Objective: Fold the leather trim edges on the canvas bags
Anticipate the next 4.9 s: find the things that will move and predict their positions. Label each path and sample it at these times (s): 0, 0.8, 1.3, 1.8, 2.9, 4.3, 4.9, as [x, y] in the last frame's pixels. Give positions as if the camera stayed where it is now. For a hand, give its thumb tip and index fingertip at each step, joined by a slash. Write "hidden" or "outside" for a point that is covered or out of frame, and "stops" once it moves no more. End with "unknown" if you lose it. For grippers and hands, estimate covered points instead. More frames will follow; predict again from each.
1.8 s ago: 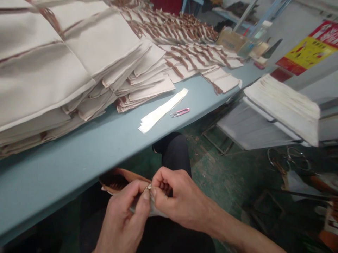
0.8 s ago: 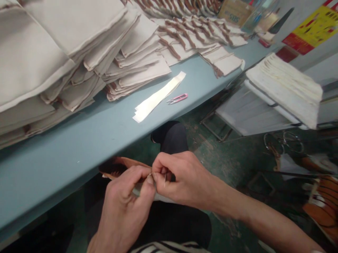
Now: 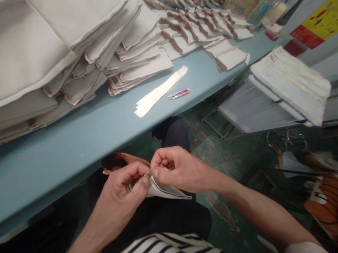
cream canvas bag with brown leather trim: [152, 189] [147, 194] [143, 195] [143, 195] [144, 183] [117, 190] [116, 194]
pink thread snips: [180, 94] [180, 94] [180, 94] [180, 94] [177, 94] [96, 246] outside
left hand: [150, 175]/[152, 188] [149, 180]/[131, 199] [145, 178]/[146, 188] [142, 178]/[141, 194] [138, 167]/[137, 194] [103, 200]/[121, 198] [104, 211]/[121, 212]
right hand: [155, 177]/[155, 177] [156, 176]/[157, 178] [151, 174]/[151, 175] [151, 176]/[152, 177] [178, 96]/[174, 93] outside outside

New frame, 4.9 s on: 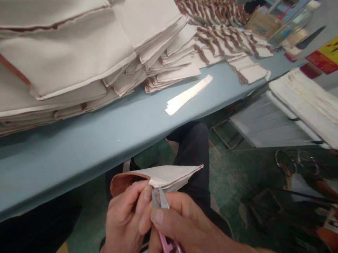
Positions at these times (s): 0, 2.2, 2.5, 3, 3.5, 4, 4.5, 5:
cream canvas bag with brown leather trim: [156, 176] [160, 181] [161, 183] [161, 182] [156, 183] [156, 182] [157, 184] [159, 184]
pink thread snips: [165, 225] hidden [207, 238] [215, 227] [200, 198] [189, 174] [187, 176] [181, 182]
left hand: [150, 186]/[159, 192] [154, 198]/[157, 197] [155, 201]/[159, 199] [148, 198]/[156, 200] [144, 188]/[151, 198] [152, 179]/[157, 194] [154, 180]/[157, 198] [156, 179]/[161, 196]

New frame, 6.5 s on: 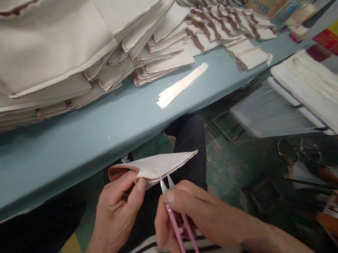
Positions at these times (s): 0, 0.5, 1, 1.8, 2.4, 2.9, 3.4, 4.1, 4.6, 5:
cream canvas bag with brown leather trim: [151, 169] [155, 169] [154, 168] [151, 182] [155, 176] [157, 179] [154, 178] [154, 177] [153, 174] [153, 174]
pink thread snips: [177, 219] [177, 220] [184, 217] [199, 228] [216, 218] [183, 174] [174, 172] [169, 173] [166, 171] [166, 161]
left hand: [145, 177]/[151, 191] [150, 180]/[149, 203] [149, 179]/[151, 197] [150, 208]/[163, 210] [144, 185]/[152, 193] [151, 180]/[155, 194] [147, 179]/[151, 196] [150, 178]/[146, 198] [154, 176]/[149, 195] [157, 174]/[153, 188]
right hand: [159, 196]/[167, 250] [158, 208]/[158, 246] [161, 201]/[165, 230] [175, 209]/[185, 236] [199, 193]/[199, 226] [164, 182]/[167, 181] [163, 182]/[171, 187] [162, 182]/[175, 185] [163, 182]/[169, 184] [160, 176]/[161, 176]

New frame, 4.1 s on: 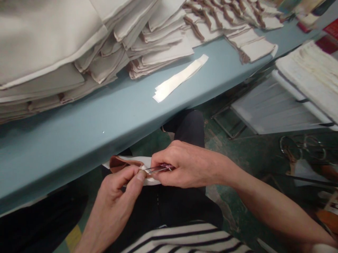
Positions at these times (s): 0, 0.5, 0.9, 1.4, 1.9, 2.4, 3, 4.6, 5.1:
cream canvas bag with brown leather trim: [146, 171] [145, 169] [146, 169] [148, 177] [146, 171] [148, 158] [148, 161] hidden [150, 150]
pink thread snips: [161, 168] [158, 166] [159, 155] [156, 162] [164, 142] [169, 205] [171, 202] [203, 83] [201, 77]
left hand: [142, 172]/[138, 193] [146, 171]/[142, 189] [150, 168]/[147, 182] [147, 170]/[145, 185] [142, 169]/[144, 183] [143, 170]/[140, 192] [141, 173]/[137, 196] unknown
right hand: [155, 177]/[167, 179] [155, 176]/[161, 179] [153, 171]/[154, 171] [153, 171]/[156, 172] [154, 152]/[158, 162] [144, 184]/[145, 202] [151, 180]/[146, 199] [191, 86]/[191, 87] [190, 84]/[189, 83]

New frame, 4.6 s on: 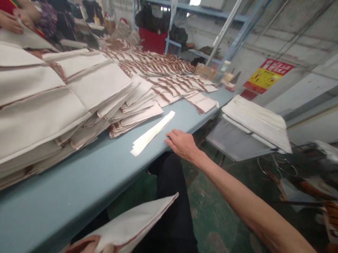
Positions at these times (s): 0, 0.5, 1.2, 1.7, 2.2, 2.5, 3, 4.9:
cream canvas bag with brown leather trim: hidden [130, 226] [123, 242] outside outside outside outside [121, 223]
right hand: [166, 140]/[167, 139] [163, 139]/[163, 138] outside/[117, 248] outside outside outside unknown

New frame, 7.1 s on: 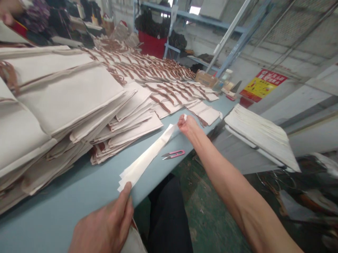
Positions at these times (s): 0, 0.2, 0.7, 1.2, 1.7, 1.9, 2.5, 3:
white strip: [172, 135] [171, 137] [169, 155] outside hidden hidden hidden hidden
left hand: [122, 205]/[129, 186] [121, 207]/[129, 187] [123, 202]/[129, 184] [101, 224]/[112, 197] outside unknown

